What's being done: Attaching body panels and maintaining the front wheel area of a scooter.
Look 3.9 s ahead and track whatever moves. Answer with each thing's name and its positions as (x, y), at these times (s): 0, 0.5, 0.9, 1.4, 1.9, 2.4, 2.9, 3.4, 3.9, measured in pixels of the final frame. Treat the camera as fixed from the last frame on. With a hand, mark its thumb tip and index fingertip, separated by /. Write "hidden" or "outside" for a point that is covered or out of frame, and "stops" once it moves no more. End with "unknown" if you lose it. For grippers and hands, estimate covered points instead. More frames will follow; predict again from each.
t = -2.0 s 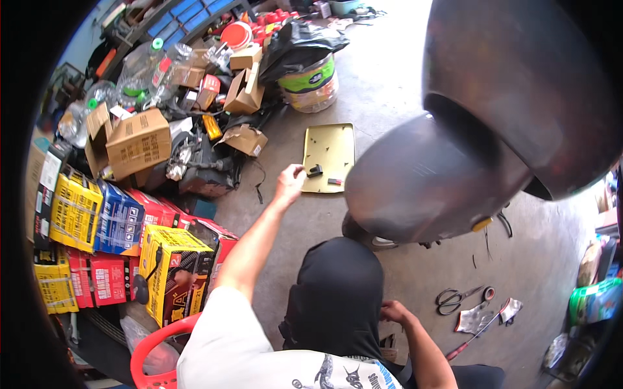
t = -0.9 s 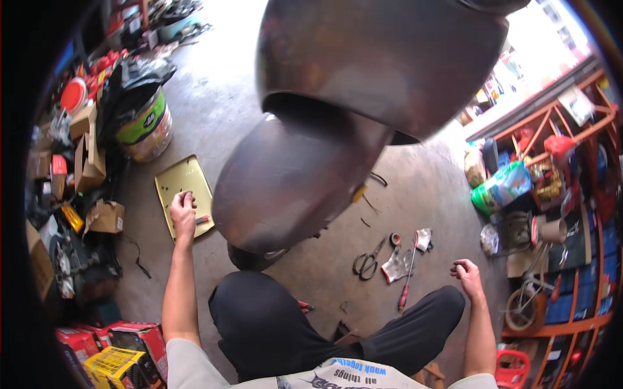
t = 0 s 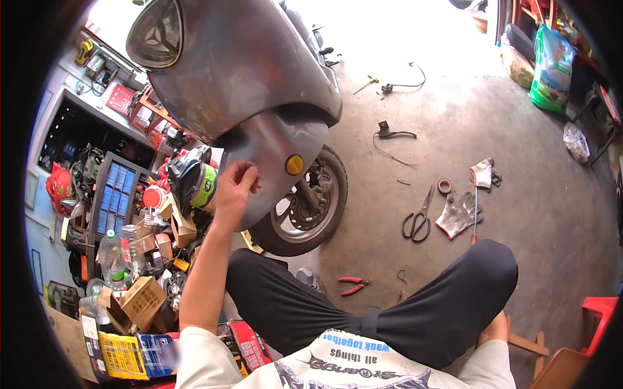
long red-handled screwdriver: (475, 212) (523, 170) (386, 133) (312, 162) (298, 197) (298, 209) (290, 205) (279, 196) (269, 194)
small dark screw: hidden hidden hidden (233, 155) (216, 179) (270, 153) (227, 165) (225, 139) hidden
left hand: (254, 168)/(256, 168) (258, 159)/(265, 158) (238, 149)/(247, 146) (221, 157)/(228, 155) (206, 177)/(215, 175) (270, 154)/(272, 150) (235, 135)/(245, 132) (216, 122)/(227, 128) (218, 123)/(230, 126)
right hand: (474, 255)/(471, 256) (524, 202)/(521, 199) (444, 162)/(439, 148) (385, 200)/(380, 189) (346, 203)/(344, 208) (352, 207)/(345, 199) (354, 200)/(348, 188) (343, 196)/(336, 186) (334, 197)/(327, 188)

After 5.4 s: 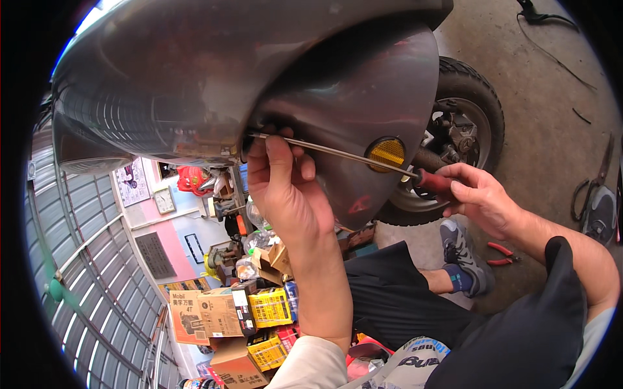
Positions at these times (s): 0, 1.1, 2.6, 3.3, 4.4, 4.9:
long red-handled screwdriver: (355, 158) (369, 167) (418, 107) (421, 105) (424, 102) (417, 106)
left hand: (271, 143)/(267, 132) (290, 114)/(291, 107) (242, 131)/(271, 117) (239, 129)/(268, 124) (237, 132)/(262, 121) (242, 128)/(265, 120)
right hand: (454, 182)/(440, 174) (493, 181)/(497, 166) (483, 176)/(461, 172) (491, 167)/(469, 164) (492, 164)/(469, 160) (484, 169)/(461, 164)

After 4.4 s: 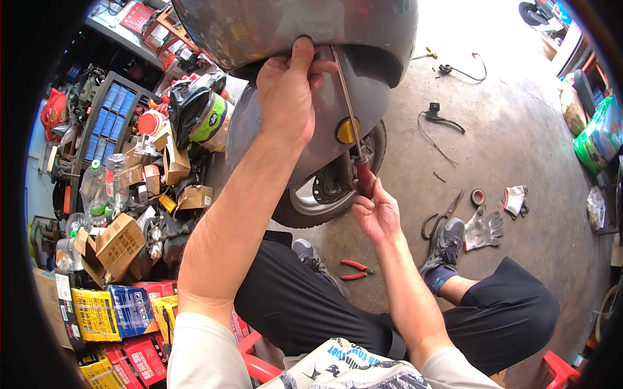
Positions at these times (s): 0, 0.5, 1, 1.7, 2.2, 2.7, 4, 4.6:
right hand: (383, 178)/(368, 170) (378, 178)/(362, 172) (379, 178)/(364, 171) (371, 180)/(355, 173) (378, 180)/(361, 175) (378, 178)/(360, 171) (367, 180)/(354, 172) (347, 182)/(354, 169)

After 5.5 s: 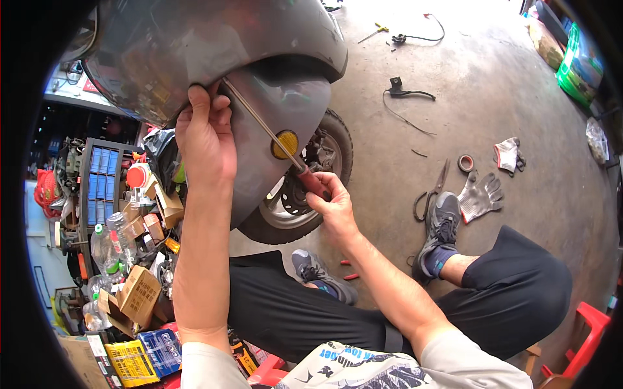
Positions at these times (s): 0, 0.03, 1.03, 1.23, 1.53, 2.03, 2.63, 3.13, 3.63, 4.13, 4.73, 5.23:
long red-handled screwdriver: (276, 140) (276, 140) (356, 199) (380, 192) (383, 201) (340, 233) stops
left hand: (195, 92)/(203, 84) (194, 92)/(203, 84) (198, 90)/(208, 86) (200, 89)/(212, 88) (202, 94)/(213, 94) (207, 88)/(220, 83) (209, 88)/(223, 82) (211, 87)/(225, 79) (209, 85)/(223, 75) (207, 86)/(220, 77) (206, 88)/(217, 77) (206, 85)/(216, 74)
right hand: (307, 196)/(312, 177) (307, 196)/(312, 178) (352, 208)/(355, 198) (384, 227)/(390, 220) (389, 218)/(399, 207) (327, 155)/(320, 148) (328, 156)/(322, 148) (325, 155)/(325, 139) (328, 144)/(330, 135) (324, 146)/(321, 135) (315, 141)/(317, 135) (314, 144)/(315, 136)

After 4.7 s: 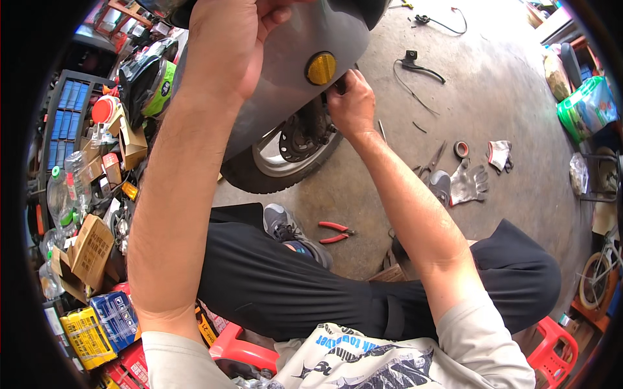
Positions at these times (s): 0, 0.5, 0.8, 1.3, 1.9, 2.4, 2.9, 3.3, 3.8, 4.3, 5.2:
scooter front wheel with gray fender: (290, 109) (290, 109) (290, 109) (290, 109) (290, 109) (290, 109) (290, 109) (279, 110) (286, 127) (334, 109) (388, 111)
left hand: outside outside outside outside outside outside (135, 101)/(136, 89) (216, 182)/(225, 155) (248, 210)/(272, 185) (295, 203)/(317, 172) (220, 156)/(221, 153)
right hand: (333, 83)/(337, 77) (330, 86)/(333, 78) (331, 89)/(334, 81) (354, 109)/(353, 100) (340, 112)/(333, 91) (349, 114)/(344, 98) (376, 128)/(375, 121) (357, 147)/(354, 142) (358, 183)/(351, 182) (382, 176)/(381, 185) (383, 183)/(358, 198)

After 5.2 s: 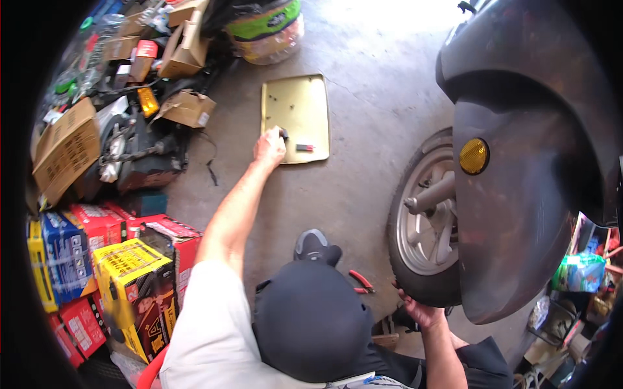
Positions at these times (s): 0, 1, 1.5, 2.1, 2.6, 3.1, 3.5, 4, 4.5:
scooter front wheel with gray fender: (465, 214) (474, 218) (473, 218) (482, 206) (478, 205) stops
left hand: (281, 137)/(282, 132) (429, 213)/(433, 191) (427, 212)/(432, 191) (440, 226)/(441, 204) (452, 216)/(452, 201) stops
right hand: (435, 275)/(405, 273) (430, 275)/(409, 270) (446, 284)/(429, 278) (470, 280)/(495, 268) stops

